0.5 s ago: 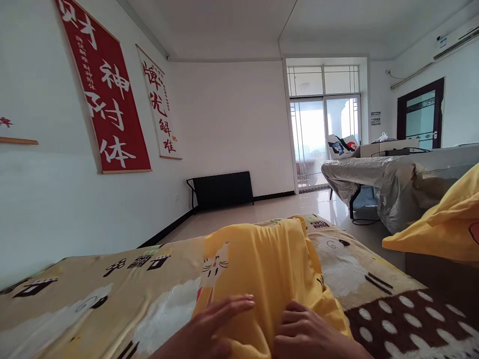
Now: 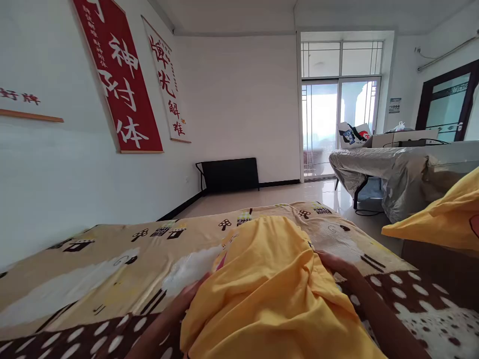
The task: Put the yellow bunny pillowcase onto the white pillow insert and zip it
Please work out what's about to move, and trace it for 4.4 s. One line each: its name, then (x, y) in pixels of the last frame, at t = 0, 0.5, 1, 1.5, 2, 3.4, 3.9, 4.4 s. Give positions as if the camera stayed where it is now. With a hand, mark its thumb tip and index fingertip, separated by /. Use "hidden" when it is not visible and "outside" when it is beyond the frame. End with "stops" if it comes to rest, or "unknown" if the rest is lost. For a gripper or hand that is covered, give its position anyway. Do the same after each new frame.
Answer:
yellow bunny pillowcase: (273, 289) (266, 253) (262, 248) (262, 278) (255, 231) (265, 232) stops
white pillow insert: hidden (266, 332) (266, 332) (266, 332) (266, 332) (273, 297) (258, 224) (273, 272)
right hand: (303, 255)/(300, 260) (311, 244)/(306, 240) (301, 284)/(297, 287) (349, 329)/(340, 344) (335, 192)/(337, 195) (345, 311)/(326, 285) (323, 218)/(322, 209) unknown

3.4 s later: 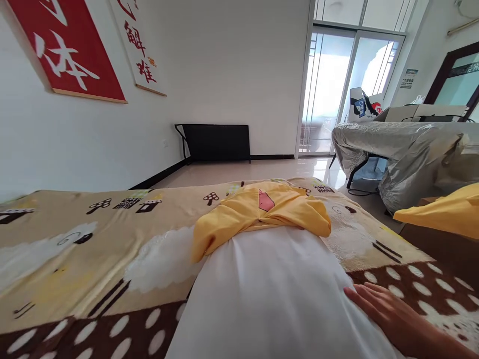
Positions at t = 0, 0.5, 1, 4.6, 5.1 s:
white pillow insert: (273, 294) (267, 210) (276, 268) (286, 258) (301, 257)
right hand: (363, 312)/(344, 284) (368, 203)/(358, 189) unknown

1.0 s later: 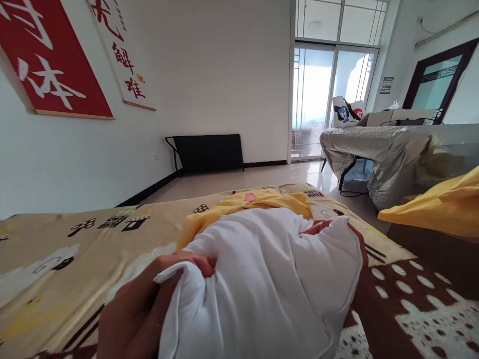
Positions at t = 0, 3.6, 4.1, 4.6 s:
white pillow insert: (262, 279) (269, 269) (280, 268) (278, 274)
left hand: (190, 265)/(201, 274) (253, 197)/(251, 200) (264, 197)/(266, 202) (248, 198)/(253, 204)

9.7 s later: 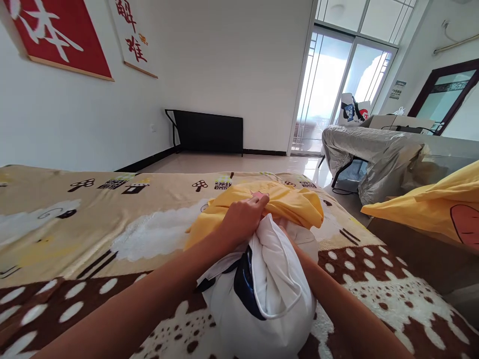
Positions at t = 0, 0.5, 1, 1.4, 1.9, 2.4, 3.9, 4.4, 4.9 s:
yellow bunny pillowcase: (266, 200) (273, 196) (265, 203) (259, 199) (266, 206) (270, 205) (270, 171) (169, 269) (143, 129)
white pillow insert: hidden hidden (269, 271) (263, 269) (265, 282) (267, 279) (286, 226) (246, 196) (225, 209)
left hand: (262, 210)/(265, 206) (281, 207)/(269, 210) (271, 225)/(272, 216) (274, 211)/(274, 207) (283, 232)/(285, 226) (254, 240)/(245, 240) (248, 199)/(254, 194) (240, 97)/(235, 103) (243, 125)/(243, 122)

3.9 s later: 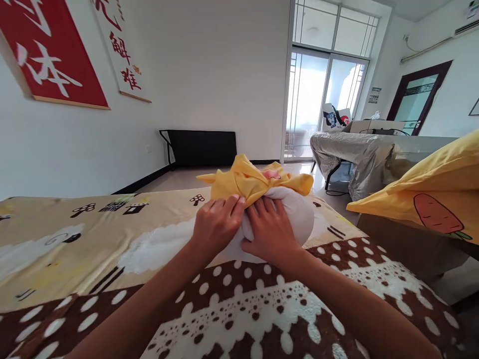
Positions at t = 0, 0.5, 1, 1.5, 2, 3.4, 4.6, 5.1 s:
yellow bunny pillowcase: (253, 182) (180, 257) (158, 163) (231, 99) (241, 142) (264, 138) (222, 164) (159, 220)
white pillow insert: (269, 224) (232, 202) (217, 213) (229, 180) (257, 192) (302, 183) (283, 181) (211, 172)
left hand: (236, 205)/(242, 201) (222, 135)/(220, 137) (226, 152)/(227, 148) (218, 109)/(216, 110) (221, 176)/(219, 171) (249, 136)/(263, 133) (239, 185)/(247, 179) (127, 124)/(141, 124)
right hand: (246, 238)/(245, 207) (246, 209)/(267, 152) (203, 233)/(210, 185) (216, 156)/(241, 131) (263, 190)/(282, 163) (257, 122)/(251, 123) (243, 196)/(234, 185) (246, 184)/(259, 162)

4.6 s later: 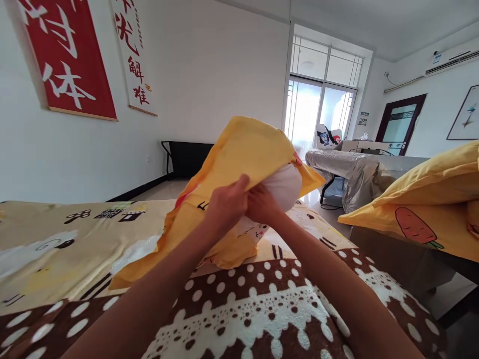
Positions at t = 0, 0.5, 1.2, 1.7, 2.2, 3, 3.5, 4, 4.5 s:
yellow bunny pillowcase: (228, 175) (174, 220) (184, 156) (194, 100) (277, 209) (276, 207) (268, 206) (231, 173) (228, 225)
white pillow insert: (278, 191) (217, 181) (217, 177) (218, 172) (250, 243) (259, 244) (253, 243) (246, 242) (238, 241)
left hand: (241, 192)/(247, 188) (161, 143)/(169, 142) unknown
right hand: (243, 204)/(235, 194) (246, 193)/(258, 175) unknown

